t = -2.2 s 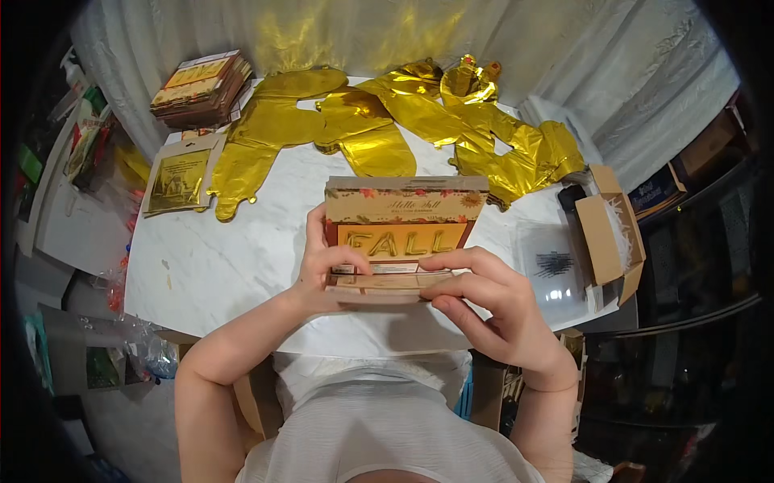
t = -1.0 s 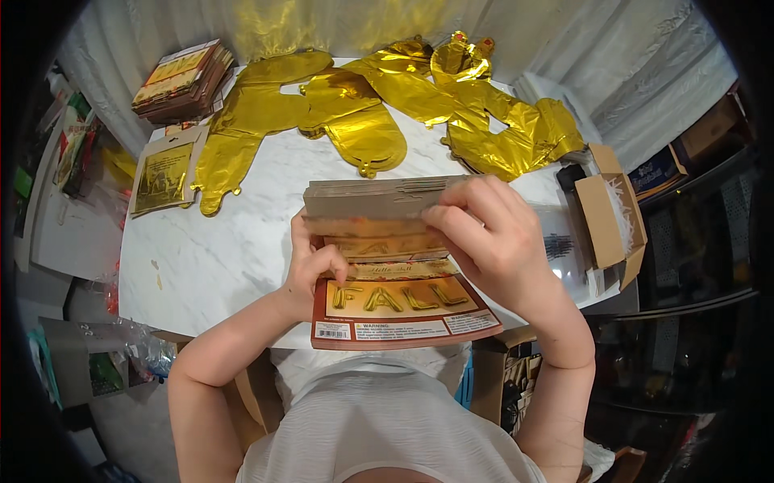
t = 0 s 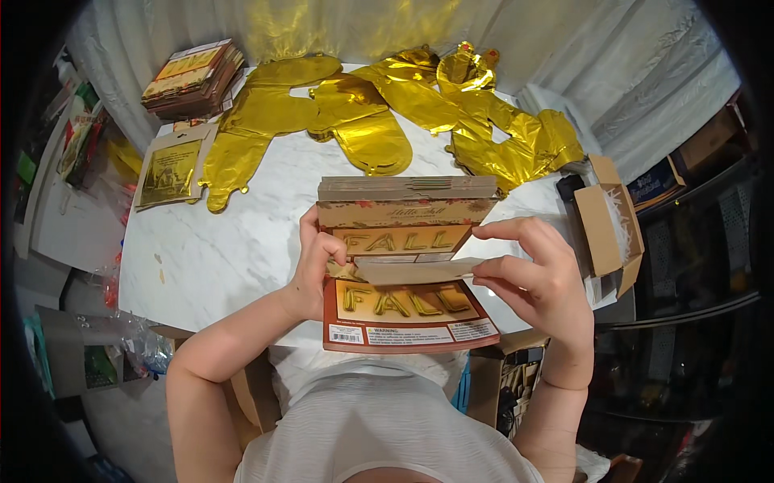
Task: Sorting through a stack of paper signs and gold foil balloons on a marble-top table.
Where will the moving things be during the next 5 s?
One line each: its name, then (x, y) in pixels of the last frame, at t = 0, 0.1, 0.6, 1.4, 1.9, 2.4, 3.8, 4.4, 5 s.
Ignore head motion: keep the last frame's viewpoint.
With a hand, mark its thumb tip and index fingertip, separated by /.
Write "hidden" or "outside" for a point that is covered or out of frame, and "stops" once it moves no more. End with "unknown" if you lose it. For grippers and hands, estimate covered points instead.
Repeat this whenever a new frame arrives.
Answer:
left hand: (377, 298)/(341, 260) (375, 297)/(340, 260) (374, 293)/(341, 258) (374, 293)/(344, 263) (380, 296)/(337, 239) (375, 299)/(326, 250) (371, 298)/(310, 227) (374, 304)/(310, 217) (373, 293)/(335, 213)
right hand: (482, 284)/(487, 270) (486, 276)/(492, 262) (450, 226)/(446, 207) (436, 258)/(437, 205) (443, 253)/(457, 222) (438, 272)/(450, 245) (434, 307)/(453, 284) (432, 314)/(438, 288) (449, 326)/(423, 301)

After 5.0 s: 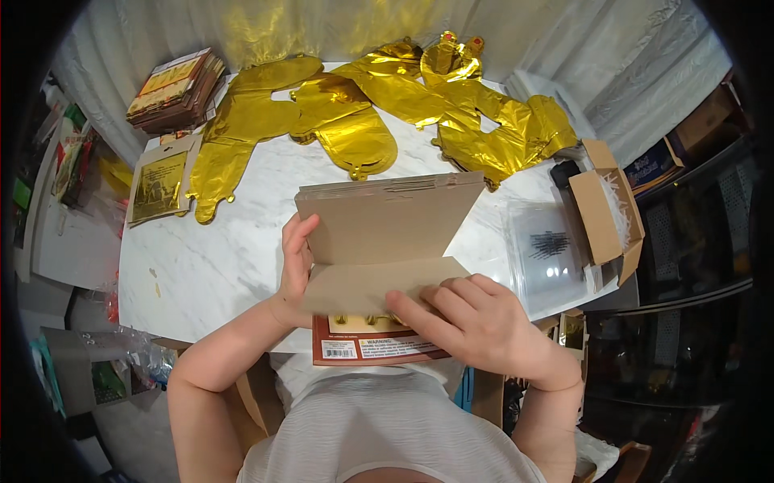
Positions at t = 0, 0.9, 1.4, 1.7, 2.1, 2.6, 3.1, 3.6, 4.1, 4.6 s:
stack of FALL printed paper cards: (385, 254) (395, 264) (387, 262) (390, 258) (391, 229) (390, 231) (375, 226) (383, 255) (376, 253) (366, 271)
left hand: (362, 295)/(315, 218) (366, 307)/(316, 209) (371, 304)/(297, 214) (364, 294)/(335, 222) (358, 278)/(326, 209) (361, 278)/(322, 210) (325, 264)/(305, 219) (323, 277)/(251, 212) (333, 263)/(292, 210) (333, 275)/(286, 202)
right hand: (438, 326)/(408, 303) (595, 282)/(596, 267) (402, 246)/(394, 212) (404, 359)/(390, 321) (506, 285)/(507, 264) (440, 262)/(427, 244) (453, 281)/(455, 263) (437, 269)/(455, 239) (416, 286)/(437, 244) (396, 306)/(459, 258)

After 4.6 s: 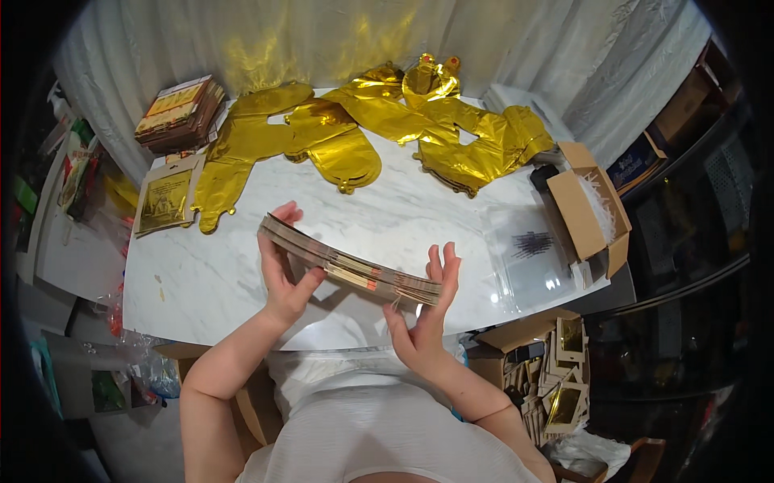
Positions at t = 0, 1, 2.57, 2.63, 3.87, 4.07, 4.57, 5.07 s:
stack of FALL printed paper cards: (353, 268) (311, 255) (383, 233) (381, 233) (369, 239) (379, 242) (383, 241) (365, 234)
left hand: (324, 272)/(283, 207) (383, 328)/(333, 284) (343, 255)/(332, 223) (344, 255)/(334, 224) (352, 263)/(341, 239) (350, 267)/(339, 242) stops
right hand: (384, 302)/(438, 252) (346, 322)/(349, 302) (447, 230)/(447, 196) (451, 221)/(451, 183) (315, 212)/(318, 206) (341, 173)/(334, 171) (444, 106)/(424, 85) (334, 241)/(337, 232)

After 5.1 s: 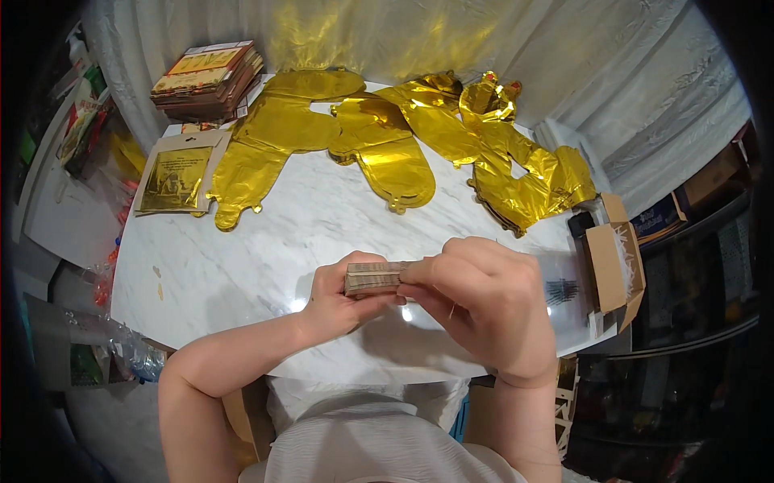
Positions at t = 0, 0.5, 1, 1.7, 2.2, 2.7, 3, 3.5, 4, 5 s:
right hand: (413, 291)/(420, 283) (409, 298)/(411, 287) (406, 311)/(419, 298) (453, 247)/(457, 241) (415, 287)/(414, 272) (415, 299)/(421, 287) (416, 287)/(426, 272) (435, 331)/(432, 307) (412, 364)/(388, 338) (437, 364)/(430, 347)

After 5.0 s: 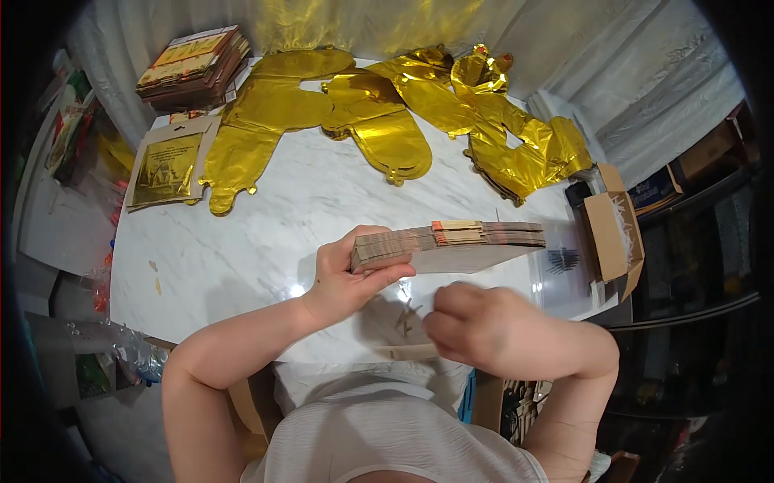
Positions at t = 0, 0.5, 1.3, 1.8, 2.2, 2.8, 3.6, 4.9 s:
right hand: (449, 337)/(441, 320) (483, 284)/(476, 250) (452, 256)/(456, 238) (466, 255)/(473, 240) (471, 251)/(478, 236) (477, 251)/(488, 237) (480, 255)/(492, 241) (488, 252)/(491, 239)

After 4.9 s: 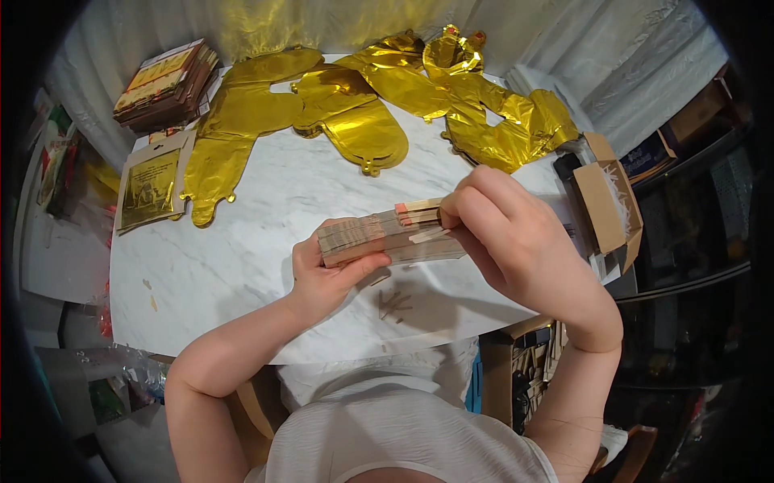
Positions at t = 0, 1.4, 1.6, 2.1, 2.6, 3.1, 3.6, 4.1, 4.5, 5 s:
right hand: (461, 234)/(461, 220) (435, 240)/(418, 213) (435, 240)/(423, 221) (430, 231)/(427, 218) (437, 229)/(436, 212) (439, 233)/(440, 215) (443, 229)/(445, 211) (441, 229)/(445, 209) (448, 224)/(453, 202) (454, 256)/(452, 238)

